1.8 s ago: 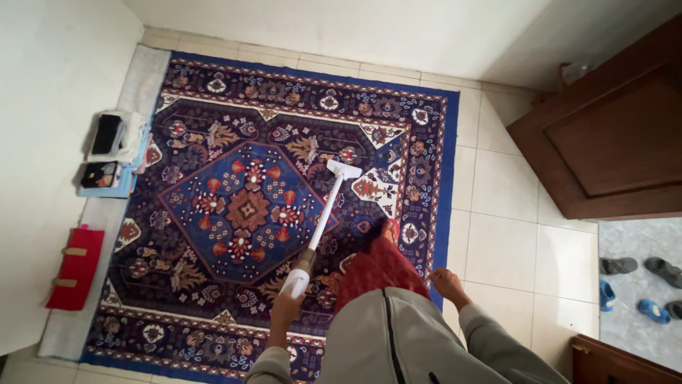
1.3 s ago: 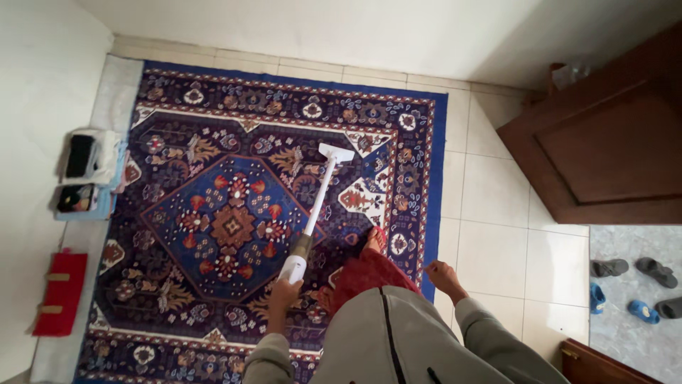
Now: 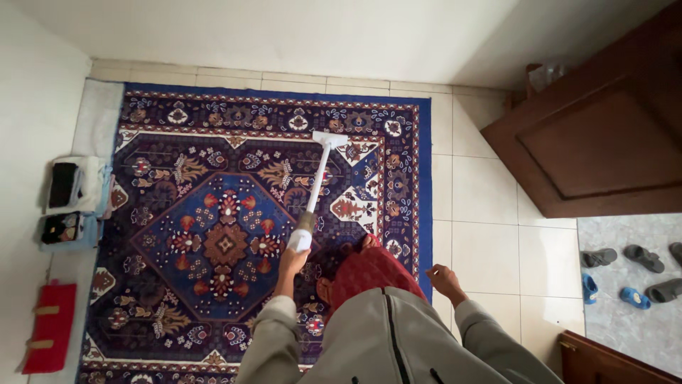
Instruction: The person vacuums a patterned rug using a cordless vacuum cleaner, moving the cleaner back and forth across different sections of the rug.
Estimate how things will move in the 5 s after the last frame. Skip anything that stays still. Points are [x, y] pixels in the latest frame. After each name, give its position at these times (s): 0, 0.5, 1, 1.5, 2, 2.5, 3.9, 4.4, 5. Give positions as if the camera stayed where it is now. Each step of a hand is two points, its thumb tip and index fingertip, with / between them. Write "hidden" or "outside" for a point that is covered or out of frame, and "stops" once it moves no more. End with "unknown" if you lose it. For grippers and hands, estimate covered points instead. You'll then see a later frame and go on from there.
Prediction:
white cordless stick vacuum cleaner: [313, 198] [309, 238] [307, 249] [307, 204] [301, 159] [294, 161] [283, 251] [281, 207] [283, 158]
left hand: [313, 244]/[300, 254] [307, 289]/[293, 296] [305, 303]/[294, 307] [306, 256]/[291, 260] [301, 201]/[288, 210] [295, 199]/[283, 209] [280, 302]/[270, 307] [280, 256]/[267, 268] [284, 202]/[274, 212]
right hand: [422, 267]/[426, 272] [414, 272]/[418, 273] [397, 260]/[401, 263] [397, 247]/[402, 247] [403, 236]/[407, 238] [405, 249]/[409, 253] [385, 286]/[389, 285] [382, 263]/[386, 267] [382, 227]/[386, 228]

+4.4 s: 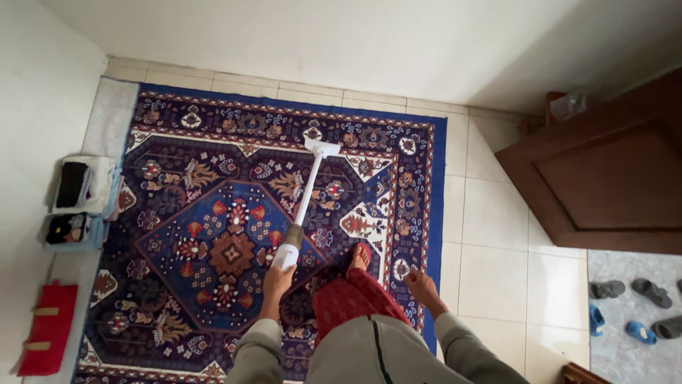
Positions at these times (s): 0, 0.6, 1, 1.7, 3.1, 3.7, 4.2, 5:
white cordless stick vacuum cleaner: [302, 210] [306, 161] [311, 169] [306, 240] [306, 235] [312, 247] [308, 290] [305, 330]
left hand: [299, 259]/[284, 270] [305, 205]/[294, 214] [313, 212]/[299, 221] [307, 286]/[293, 282] [307, 285]/[292, 293] [315, 297]/[300, 303] [308, 342]/[294, 347] [302, 383]/outside
right hand: [401, 272]/[404, 276] [402, 235]/[405, 237] [400, 248]/[405, 250] [404, 287]/[409, 290] [416, 282]/[417, 284] [411, 290]/[414, 290] [405, 332]/[409, 335] [414, 375]/[414, 375]

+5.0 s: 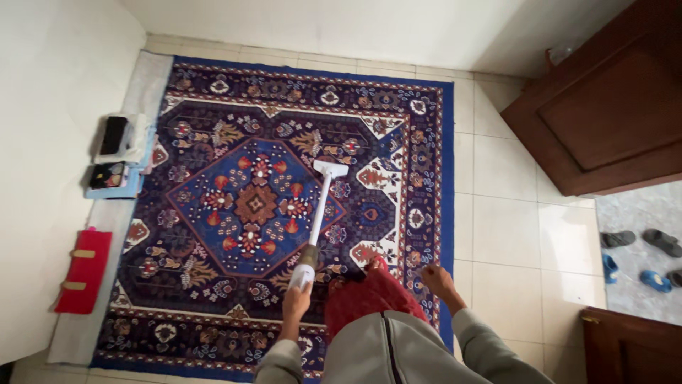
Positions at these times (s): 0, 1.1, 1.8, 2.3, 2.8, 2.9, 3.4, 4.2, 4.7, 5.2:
white cordless stick vacuum cleaner: [315, 231] [323, 197] [328, 238] [323, 296] [322, 322] [322, 320] [322, 263] [323, 268] [316, 335] [318, 373]
left hand: [313, 275]/[302, 289] [329, 236]/[316, 248] [334, 283]/[320, 293] [326, 349]/[311, 357] [324, 383]/outside [324, 381]/outside [324, 311]/[309, 319] [325, 310]/[310, 313] outside outside
right hand: [417, 265]/[419, 269] [440, 247]/[440, 256] [432, 284]/[433, 288] [431, 339]/[431, 341] [438, 347]/[438, 347] [438, 347]/[438, 347] [440, 319]/[442, 321] [442, 331]/[442, 332] outside outside

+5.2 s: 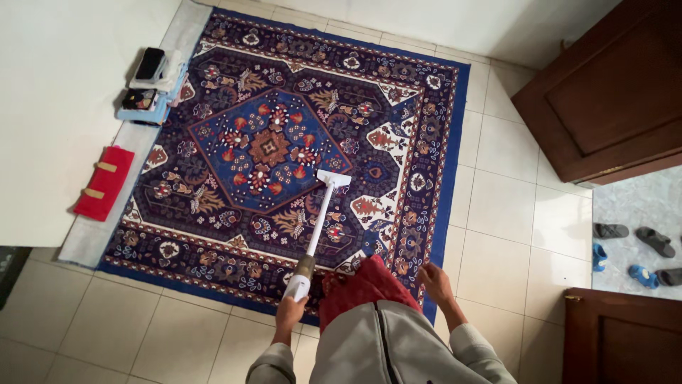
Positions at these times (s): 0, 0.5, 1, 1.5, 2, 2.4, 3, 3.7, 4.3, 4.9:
white cordless stick vacuum cleaner: [314, 241] [320, 214] [327, 179] [324, 189] [312, 227] [297, 268] [290, 282] [301, 231] [299, 252] [280, 322]
left hand: [312, 291]/[299, 302] [317, 259]/[303, 268] [324, 219]/[309, 228] [324, 227]/[309, 237] [309, 270]/[294, 279] [293, 317]/[278, 324] [283, 337]/[269, 344] [298, 273]/[282, 279] [293, 299]/[276, 308] [268, 382]/outside
right hand: [418, 264]/[417, 269] [443, 254]/[440, 259] [436, 241]/[436, 247] [427, 252]/[425, 255] [411, 278]/[411, 281] [403, 299]/[403, 301] [415, 329]/[415, 332] [415, 326]/[416, 330] [392, 313]/[395, 312] [373, 358]/[376, 354]

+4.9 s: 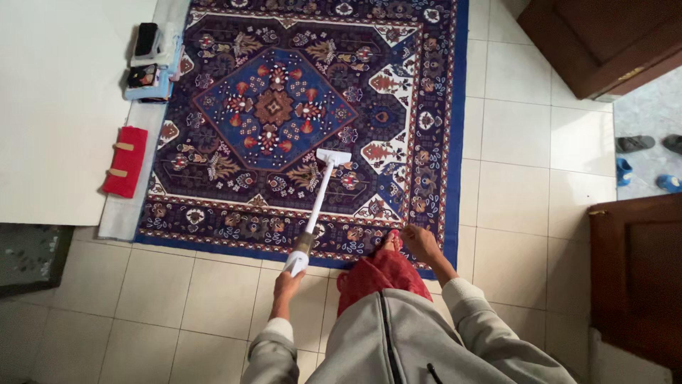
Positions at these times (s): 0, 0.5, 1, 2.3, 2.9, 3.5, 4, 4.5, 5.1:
white cordless stick vacuum cleaner: [312, 220] [307, 236] [314, 225] [324, 232] [323, 264] [320, 243] [321, 211] [321, 227] [319, 283]
left hand: [309, 267]/[296, 275] [306, 287]/[293, 298] [313, 275]/[300, 284] [325, 278]/[313, 287] [328, 317]/[316, 326] [326, 293]/[315, 304] [324, 254]/[312, 264] [322, 272]/[310, 282] [323, 335]/[311, 345]
right hand: [401, 233]/[403, 232] [399, 244]/[402, 243] [414, 238]/[415, 239] [408, 255]/[413, 259] [413, 274]/[416, 276] [416, 255]/[418, 260] [417, 243]/[418, 248] [411, 258]/[412, 259] [408, 287]/[409, 289]

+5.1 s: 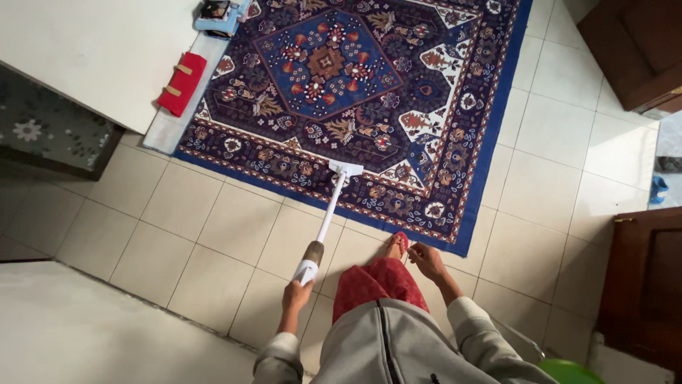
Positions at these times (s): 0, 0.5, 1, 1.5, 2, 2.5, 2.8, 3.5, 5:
white cordless stick vacuum cleaner: [323, 229] [320, 251] [332, 218] [345, 171] [347, 183] [338, 227] [327, 250] [319, 254] [288, 201]
left hand: [317, 275]/[303, 284] [316, 304]/[303, 313] [327, 265]/[316, 273] [341, 210]/[329, 218] [343, 222]/[331, 230] [332, 273]/[320, 277] [321, 302]/[308, 310] [318, 311]/[306, 320] [280, 244]/[269, 249]
right hand: [406, 247]/[407, 250] [408, 258]/[409, 261] [422, 247]/[422, 251] [442, 225]/[442, 231] [433, 228]/[434, 233] [423, 250]/[425, 252] [422, 254]/[424, 256] [423, 243]/[425, 242] [389, 229]/[392, 230]

